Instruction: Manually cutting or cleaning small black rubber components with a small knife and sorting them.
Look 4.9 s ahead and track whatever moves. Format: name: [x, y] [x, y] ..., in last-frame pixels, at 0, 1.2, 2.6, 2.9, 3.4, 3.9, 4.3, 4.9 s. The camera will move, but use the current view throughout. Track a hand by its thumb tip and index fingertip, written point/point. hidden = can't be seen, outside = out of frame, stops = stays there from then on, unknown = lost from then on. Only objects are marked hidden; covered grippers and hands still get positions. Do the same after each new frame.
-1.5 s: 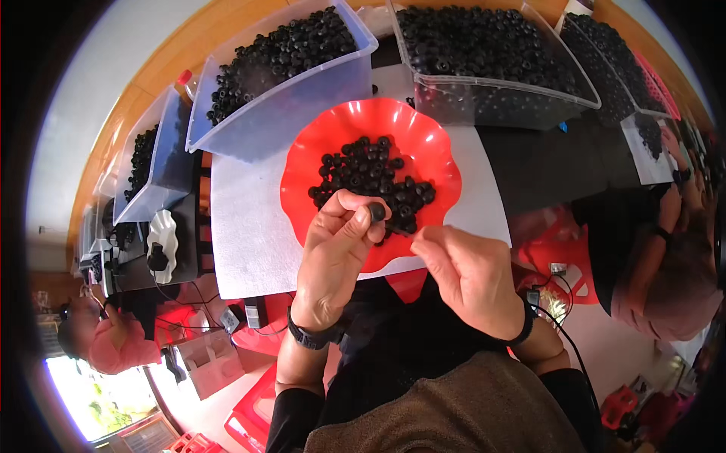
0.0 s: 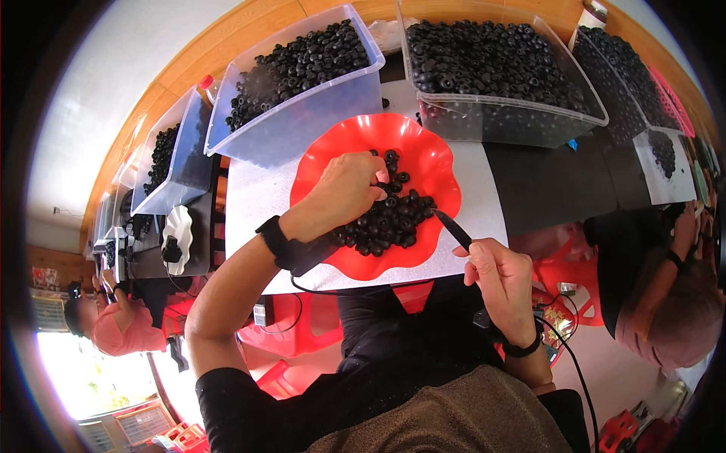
small knife with pale handle: [467, 243] [447, 240] [420, 243] [416, 240] [431, 228] [421, 245] [429, 213] [425, 254]
small black rubber ring: hidden [383, 222] [384, 218] [384, 219] [381, 224] [384, 220] [397, 250] [387, 227]
left hand: [378, 193]/[379, 177] [366, 216]/[385, 201] [371, 224]/[371, 213] [371, 221]/[370, 218] [369, 222]/[374, 219] [371, 225]/[372, 215] [384, 245]/[390, 240] [375, 227]/[378, 223]
right hand: [476, 246]/[461, 252] [453, 245]/[445, 252] [411, 254]/[427, 229] [407, 254]/[421, 229] [429, 239]/[442, 221] [409, 260]/[426, 233] [425, 228]/[437, 213] [419, 265]/[431, 241]

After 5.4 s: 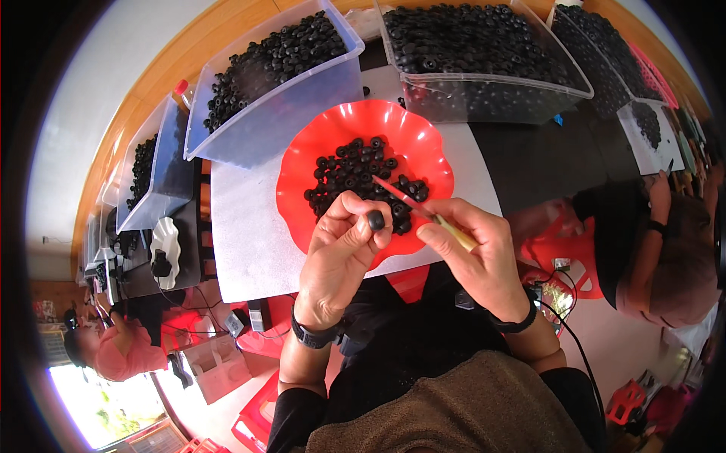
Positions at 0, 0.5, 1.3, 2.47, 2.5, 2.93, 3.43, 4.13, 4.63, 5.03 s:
small knife with pale handle: [430, 215] [400, 206] [419, 232] [489, 161] [490, 159] [504, 160] [523, 162] [496, 160] stops
small black rubber ring: [375, 220] [389, 226] [375, 222] hidden hidden hidden hidden hidden hidden hidden
left hand: [363, 219]/[363, 213] [378, 225]/[379, 216] [365, 225]/[362, 214] [319, 308]/[302, 283] [321, 313]/[300, 293] [314, 332]/[304, 382] [291, 414]/[320, 433] [295, 361]/[311, 367] [312, 352]/[323, 350] [315, 324]/[320, 321]
right hand: [419, 230]/[430, 213] [393, 228]/[400, 212] [408, 250]/[426, 228] [484, 171]/[489, 174] [484, 170]/[490, 174] [490, 163]/[499, 179] [494, 161]/[502, 178] [480, 160]/[492, 171] stops

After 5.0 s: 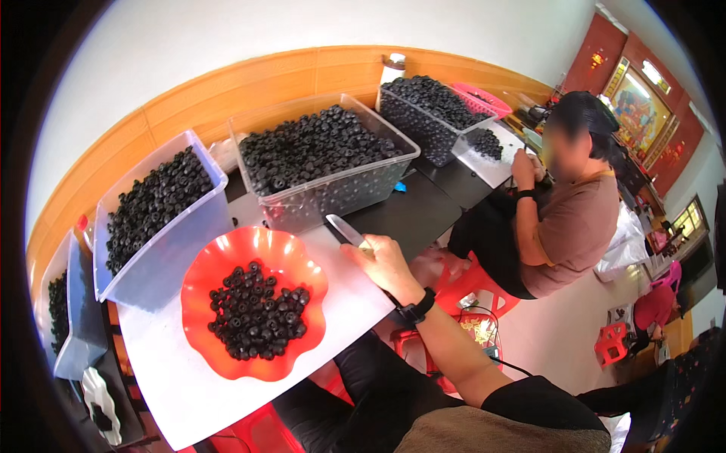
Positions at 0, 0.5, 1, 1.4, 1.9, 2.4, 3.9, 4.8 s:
small knife with pale handle: [358, 241] [362, 237] [369, 259] [383, 275] [361, 265] [328, 281] [298, 327] [307, 295]
small black rubber ring: hidden hidden hidden hidden hidden [285, 303] [265, 320] [263, 329]
left hand: [265, 436]/[268, 433] [247, 392]/[243, 390] [281, 298]/[276, 282] [305, 300]/[299, 287] [296, 307]/[294, 292] [275, 304]/[278, 280] [255, 332]/[258, 313] [252, 330]/[255, 327]
right hand: [344, 249]/[359, 254] [348, 245]/[362, 249] [356, 271]/[372, 270] [376, 286]/[386, 288] [351, 279]/[361, 280] [317, 309]/[314, 283] [300, 344]/[298, 313] [310, 305]/[312, 291]

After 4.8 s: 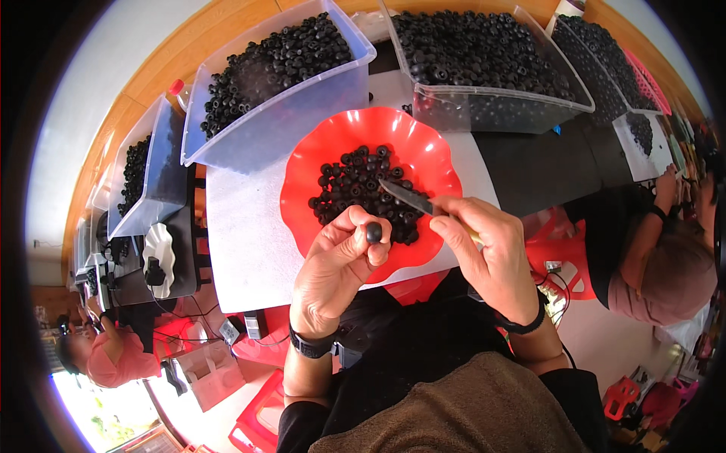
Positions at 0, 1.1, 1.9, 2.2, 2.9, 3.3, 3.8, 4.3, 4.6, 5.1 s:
small knife with pale handle: [434, 211] [426, 238] [414, 248] [415, 248] [487, 209] [493, 216] [475, 209] [430, 233] [441, 219] [424, 250]
small black rubber ring: [373, 232] [383, 229] [384, 219] [382, 213] hidden hidden hidden hidden hidden hidden
small black rubber ring: hidden hidden hidden hidden hidden [417, 201] [427, 205] [414, 244] [389, 235] [381, 232]
left hand: [361, 231]/[365, 227] [368, 227]/[370, 225] [370, 223]/[370, 216] [368, 216]/[369, 208] [350, 109]/[357, 105] [416, 206]/[413, 192] [428, 193]/[430, 196] [399, 241]/[414, 228] [378, 237]/[395, 221] [369, 239]/[374, 225]
right hand: [435, 224]/[441, 207] [428, 249]/[435, 243] [418, 256]/[430, 255] [419, 255]/[432, 252] [492, 215]/[483, 220] [502, 219]/[489, 225] [463, 228]/[464, 210] [412, 259]/[410, 225] [428, 247]/[437, 217] [414, 266]/[429, 242]

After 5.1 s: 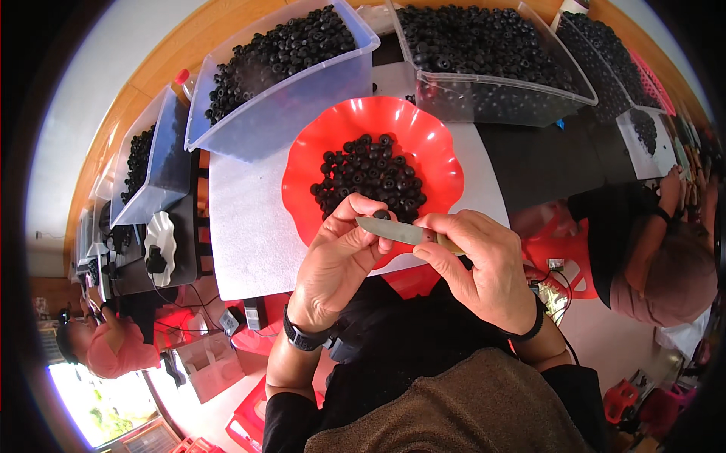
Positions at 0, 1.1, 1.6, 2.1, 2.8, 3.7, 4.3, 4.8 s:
small knife with pale handle: [424, 236] [434, 199] [427, 224] [430, 223] [434, 228] [433, 235] [420, 209] [434, 214]
small black rubber ring: [381, 216] [391, 221] [393, 215] [393, 213] [395, 212] [387, 209] [386, 212] [379, 209]
left hand: [369, 224]/[374, 210] [382, 221]/[389, 212] [381, 213]/[385, 208] [381, 211]/[383, 207] [384, 212]/[385, 206] [375, 211]/[379, 201] [375, 211]/[381, 204] [367, 210]/[373, 206]
right hand: [414, 252]/[429, 228] [438, 208]/[442, 206] [433, 227]/[440, 231] [434, 232]/[443, 234] [435, 235]/[446, 233] [421, 247]/[442, 228] [417, 222]/[436, 207] [437, 219]/[447, 216]

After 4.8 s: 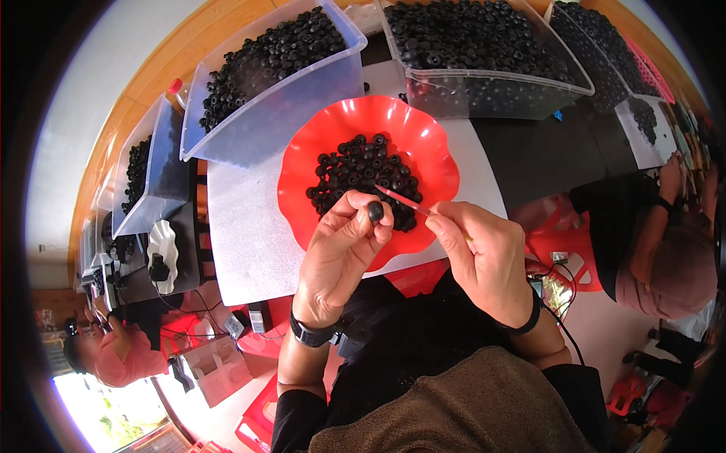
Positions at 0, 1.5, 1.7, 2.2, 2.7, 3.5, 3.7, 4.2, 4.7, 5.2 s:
small knife with pale handle: [430, 214] [407, 205] [395, 213] [432, 197] [496, 187] [512, 209] [499, 213] [463, 204] [426, 244] [417, 232]
small black rubber ring: [374, 211] [391, 219] [392, 220] [422, 227] hidden hidden hidden hidden hidden hidden
small black rubber ring: hidden hidden hidden hidden hidden hidden hidden [381, 205] [367, 214] [367, 215]
left hand: [362, 212]/[368, 208] [378, 212]/[385, 203] [380, 215]/[386, 206] [412, 225]/[409, 198] [247, 53]/[241, 46] [408, 180]/[403, 170] [406, 180]/[406, 170] [371, 207]/[386, 194] [354, 218]/[362, 203] [353, 221]/[357, 207]
right hand: [433, 219]/[443, 215] [405, 218]/[413, 204] [410, 227]/[416, 211] [413, 237]/[421, 226] [475, 196]/[463, 214] [491, 215]/[486, 225] [481, 220]/[476, 228] [465, 219]/[453, 216] [413, 258]/[427, 234] [402, 250]/[419, 225]

